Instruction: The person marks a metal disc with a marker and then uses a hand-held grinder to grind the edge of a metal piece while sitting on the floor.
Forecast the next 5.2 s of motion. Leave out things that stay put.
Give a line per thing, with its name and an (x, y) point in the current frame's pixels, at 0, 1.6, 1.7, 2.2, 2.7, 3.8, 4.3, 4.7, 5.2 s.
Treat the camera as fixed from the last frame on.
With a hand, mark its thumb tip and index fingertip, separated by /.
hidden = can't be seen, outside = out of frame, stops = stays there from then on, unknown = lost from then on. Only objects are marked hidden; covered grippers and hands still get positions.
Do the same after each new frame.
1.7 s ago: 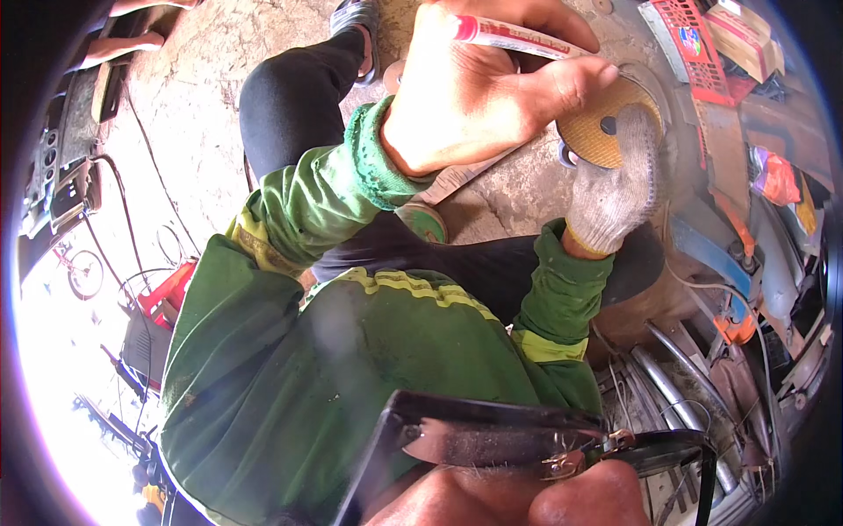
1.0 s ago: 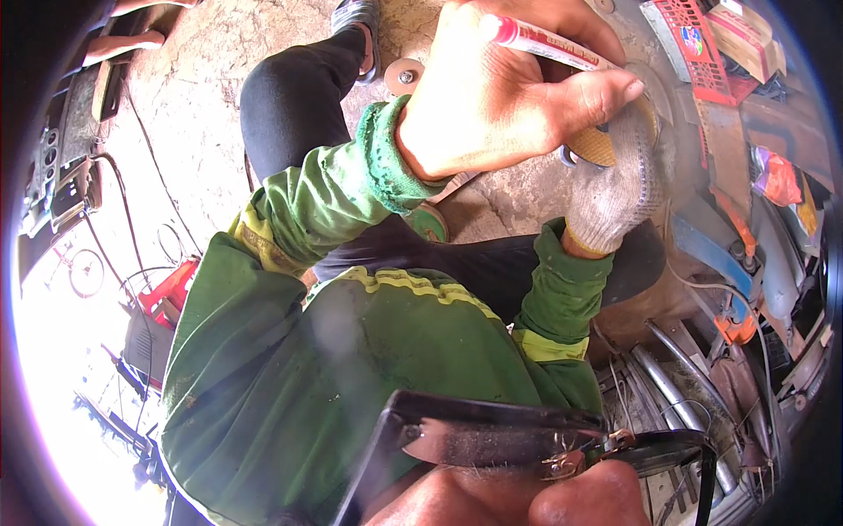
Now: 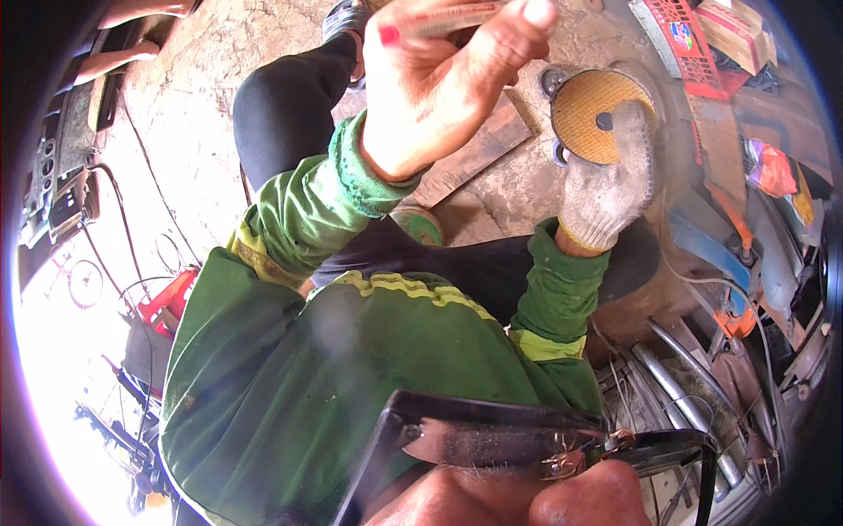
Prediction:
white marker with red ends: (445, 21) hidden (567, 143) (576, 154) (586, 169) (561, 115) (552, 102) (560, 121) (541, 84)
yellow abrasive disc stacked on a round metal piece: (603, 118) hidden (610, 121) (609, 119) (606, 119) (617, 126) (619, 128) stops
left hand: (563, 21)/(554, 4) (618, 145)/(633, 109) (613, 137)/(625, 100) (623, 156)/(634, 112) (630, 167)/(642, 127) (619, 135)/(617, 96) (614, 121)/(611, 89) (613, 133)/(611, 97) (599, 112)/(584, 50)
right hand: (627, 115)/(626, 106) (610, 111)/(618, 111) (612, 109)/(622, 109) (611, 108)/(626, 101) (608, 126)/(620, 105) (622, 121)/(624, 113) (610, 116)/(622, 118) (622, 115)/(623, 118) (614, 122)/(632, 113)

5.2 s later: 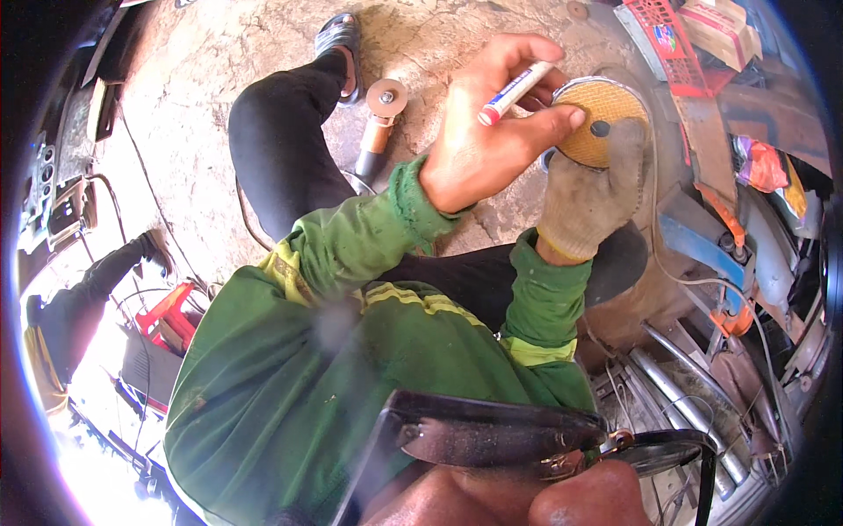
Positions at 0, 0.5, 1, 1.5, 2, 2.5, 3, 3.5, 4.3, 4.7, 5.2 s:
white marker with red ends: (516, 92) (529, 75) (398, 73) (450, 99) (521, 58) (512, 47) hidden hidden (515, 35) (501, 48) (505, 42)
yellow abrasive disc stacked on a round metal piece: (599, 125) (559, 147) (595, 131) (610, 123) (595, 117) (582, 118) (584, 100) (595, 79) (605, 82) stops
left hand: (574, 115)/(557, 56) (563, 129)/(571, 84) (476, 31)/(488, 31) (504, 92)/(504, 74) (578, 104)/(570, 68) (559, 96)/(559, 60) (558, 77)/(555, 48) (567, 58)/(551, 23) (582, 70)/(571, 30) (576, 81)/(561, 29) (583, 56)/(572, 34)
right hand: (591, 125)/(609, 115) (574, 137)/(581, 121) (605, 132)/(605, 116) (638, 129)/(625, 110) (617, 126)/(603, 105) (624, 119)/(594, 97) (612, 122)/(605, 95) (615, 134)/(618, 94) (604, 147)/(617, 122) (610, 136)/(620, 111) (615, 137)/(620, 104)

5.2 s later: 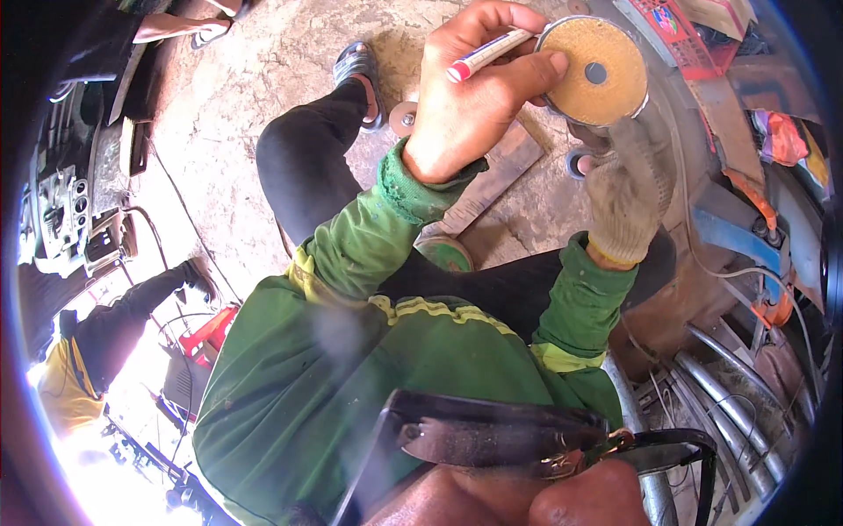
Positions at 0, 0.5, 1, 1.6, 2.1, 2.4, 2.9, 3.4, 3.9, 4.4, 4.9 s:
white marker with red ends: (490, 53) (497, 62) (489, 56) (494, 61) (496, 64) (496, 65) (511, 92) (494, 106) (490, 96) (496, 113) (506, 114)
yellow abrasive disc stacked on a round metal piece: (594, 72) (595, 75) (589, 72) (593, 75) (595, 78) (595, 78) (598, 115) (596, 113) (598, 112) (610, 112) (613, 110)
left hand: (566, 51)/(552, 32) (565, 57)/(552, 40) (559, 50)/(545, 34) (564, 55)/(548, 40) (568, 57)/(549, 42) (566, 55)/(550, 44) (578, 104)/(565, 72) (542, 92)/(541, 76) (530, 82)/(535, 70) (538, 98)/(534, 81) (544, 99)/(537, 79)
right hand: (616, 128)/(617, 93) (623, 127)/(621, 99) (601, 137)/(615, 101) (629, 129)/(621, 104) (614, 144)/(619, 108) (601, 142)/(622, 107) (599, 143)/(593, 110) (592, 145)/(599, 107) (589, 142)/(603, 107) (607, 125)/(615, 105) (610, 122)/(621, 101)

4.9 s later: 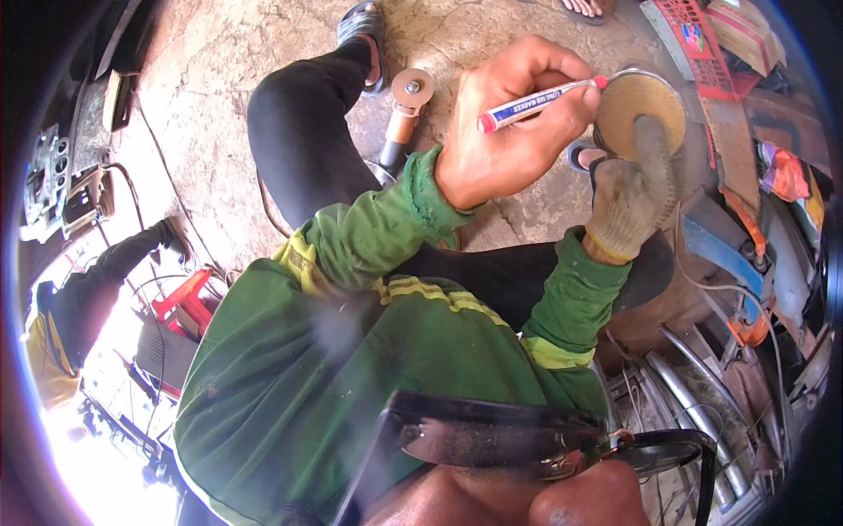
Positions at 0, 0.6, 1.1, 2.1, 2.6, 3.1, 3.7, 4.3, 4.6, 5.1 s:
white marker with red ends: (541, 101) (527, 79) (483, 60) (480, 59) (504, 97) (502, 87) (505, 90) (505, 98) (517, 110) (509, 108)
yellow abrasive disc stacked on a round metal piece: (640, 117) (613, 107) (576, 103) (576, 103) (570, 144) (572, 142) (575, 141) stops
left hand: (587, 95)/(580, 72) (586, 104)/(566, 63) (543, 94)/(531, 52) (539, 94)/(529, 54) (552, 111)/(552, 83) (565, 101)/(554, 80) (565, 107)/(554, 86) (565, 112)/(553, 87) (571, 120)/(565, 97) (557, 115)/(552, 96)
right hand: (636, 128)/(649, 109) (626, 114)/(612, 92) (609, 135)/(613, 107) (614, 130)/(611, 101) (586, 128)/(583, 111) (578, 122)/(585, 112) (580, 123)/(587, 114) (579, 127)/(589, 116) (581, 126)/(590, 115) (590, 125)/(595, 117)

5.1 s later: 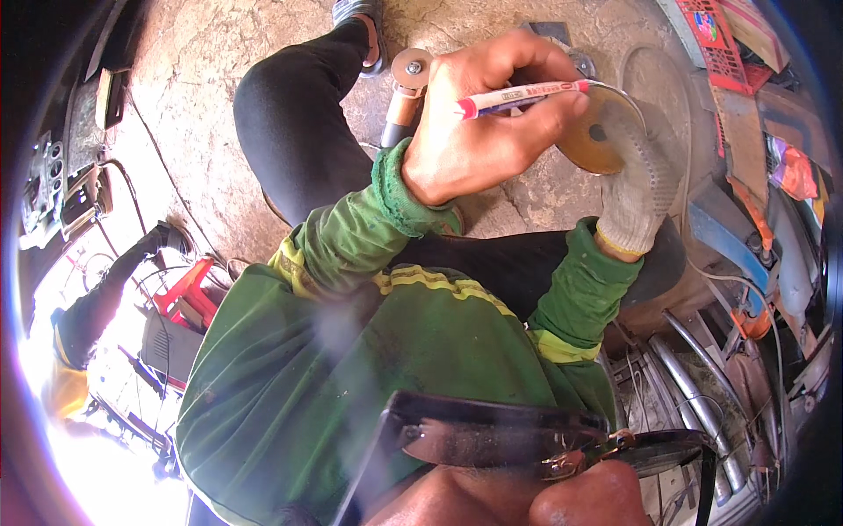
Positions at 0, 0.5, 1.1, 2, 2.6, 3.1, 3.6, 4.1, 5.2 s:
white marker with red ends: (523, 96) (523, 102) (521, 102) (515, 110) (531, 110) (526, 128) (528, 140) (560, 104) (544, 111)
yellow abrasive disc stacked on a round metal piece: (597, 130) (598, 130) (604, 129) (622, 126) (626, 127) stops
left hand: (576, 106)/(571, 85) (578, 109)/(573, 87) (574, 104)/(563, 84) (570, 107)/(560, 88) (579, 102)/(568, 87) (573, 118)/(565, 101) (576, 129)/(568, 112) (608, 109)/(600, 79) (593, 112)/(582, 91)
right hand: (607, 115)/(611, 106) (607, 114)/(611, 104) (613, 121)/(621, 103) (643, 111)/(643, 108) (645, 117)/(646, 108) (656, 119)/(652, 105) (630, 127)/(649, 105) (624, 130)/(639, 106) (649, 122)/(652, 107)

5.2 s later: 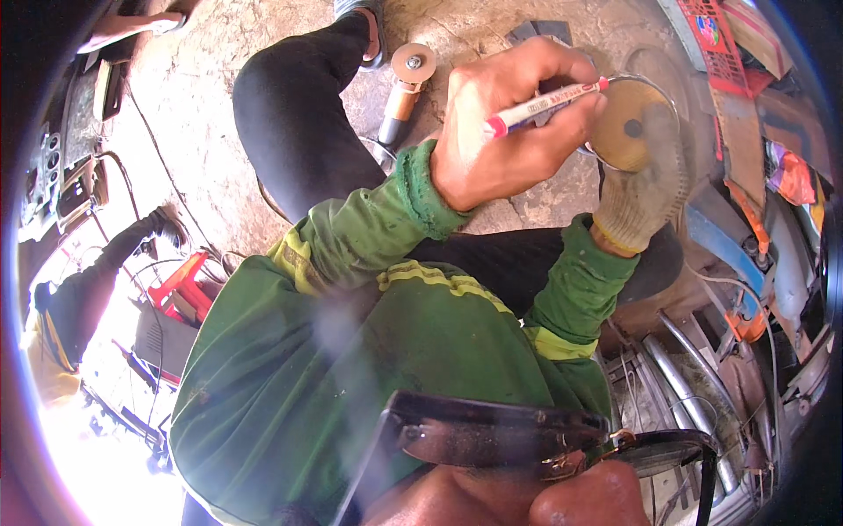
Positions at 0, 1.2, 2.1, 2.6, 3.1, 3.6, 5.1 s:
white marker with red ends: (544, 104) (546, 100) (542, 87) (508, 117) (567, 45) (578, 65) (625, 167)
yellow abrasive disc stacked on a round metal piece: (631, 125) (630, 124) (631, 126) (649, 129) (645, 109) (630, 107) (652, 111)
left hand: (593, 107)/(582, 85) (605, 102)/(587, 70) (609, 98)/(581, 87) (578, 117)/(566, 88) (636, 97)/(617, 40) (629, 74)/(633, 41) (668, 170)/(676, 139)
right hand: (648, 119)/(652, 105) (626, 122)/(642, 101) (634, 119)/(645, 107) (634, 124)/(660, 112) (639, 118)/(646, 107) (641, 113)/(639, 111) (648, 125)/(663, 108)

